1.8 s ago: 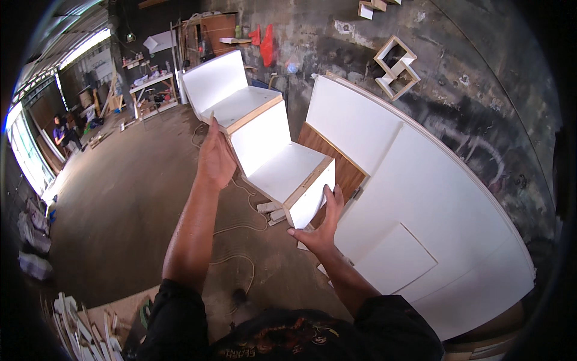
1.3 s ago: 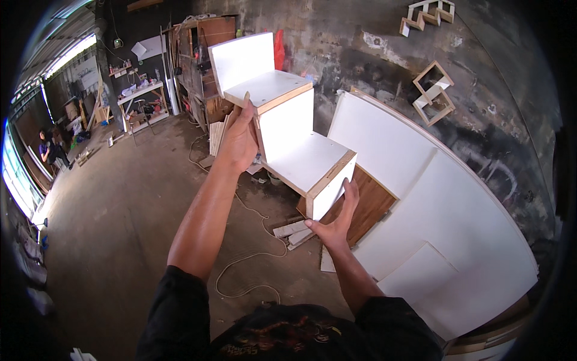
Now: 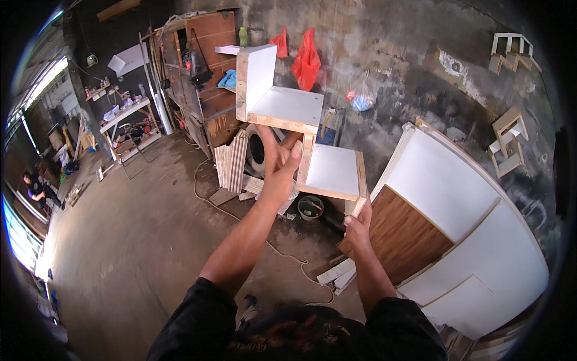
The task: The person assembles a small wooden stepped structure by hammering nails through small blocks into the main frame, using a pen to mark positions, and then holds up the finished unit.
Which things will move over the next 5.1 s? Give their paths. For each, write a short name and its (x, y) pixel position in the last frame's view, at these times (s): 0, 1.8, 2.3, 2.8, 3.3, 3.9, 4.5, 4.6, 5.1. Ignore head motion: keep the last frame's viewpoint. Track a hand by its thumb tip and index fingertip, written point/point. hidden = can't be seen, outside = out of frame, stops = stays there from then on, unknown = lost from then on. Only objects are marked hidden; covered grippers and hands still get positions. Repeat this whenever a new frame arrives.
white wooden stepped shelf: (307, 153) (342, 24) (343, 9) (347, 2) outside outside stops
left hand: (299, 148)/(261, 114) (342, 37)/(340, 24) (345, 18)/(343, 4) (351, 11)/outside (358, 4)/outside (365, 2)/outside stops
right hand: (346, 216)/(358, 181) (363, 59)/(376, 57) (363, 44)/(374, 42) (368, 38)/(376, 35) (374, 34)/(383, 31) (380, 29)/(389, 25) stops

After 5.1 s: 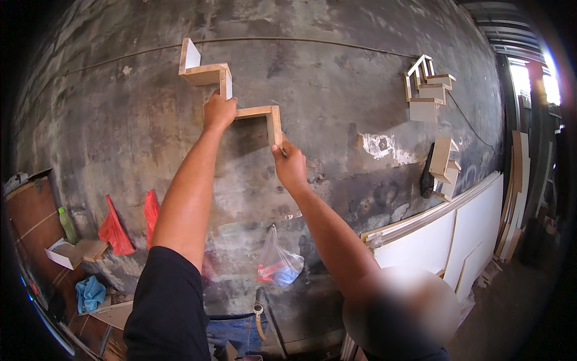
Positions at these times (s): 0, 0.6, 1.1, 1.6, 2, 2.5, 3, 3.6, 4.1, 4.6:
white wooden stepped shelf: (225, 87) (225, 85) (225, 85) (225, 95) (248, 143) (333, 238) (468, 304) (516, 304) hidden hidden
left hand: (233, 100)/(225, 95) (229, 101)/(226, 102) (228, 100)/(226, 101) (228, 109)/(225, 109) (250, 164)/(247, 155) (335, 263)/(335, 253) (459, 317)/(458, 303) (509, 314)/(508, 305) (526, 291)/(527, 289) unknown
right hand: (273, 146)/(283, 134) (271, 145)/(281, 133) (272, 145)/(281, 132) (274, 156)/(281, 146) (318, 169)/(311, 164) (400, 253)/(387, 245) (495, 325)/(499, 308) unknown

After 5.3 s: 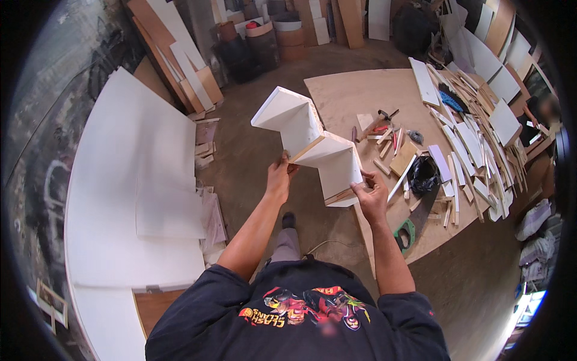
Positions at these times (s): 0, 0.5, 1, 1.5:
white wooden stepped shelf: (318, 149) (332, 105) (351, 93) (362, 98)
left hand: (284, 152)/(292, 154) (310, 103)/(315, 107) (333, 88)/(338, 94) (341, 83)/(351, 95)
right hand: (353, 183)/(360, 173) (348, 136)/(359, 131) (360, 116)/(370, 115) (365, 120)/(374, 120)

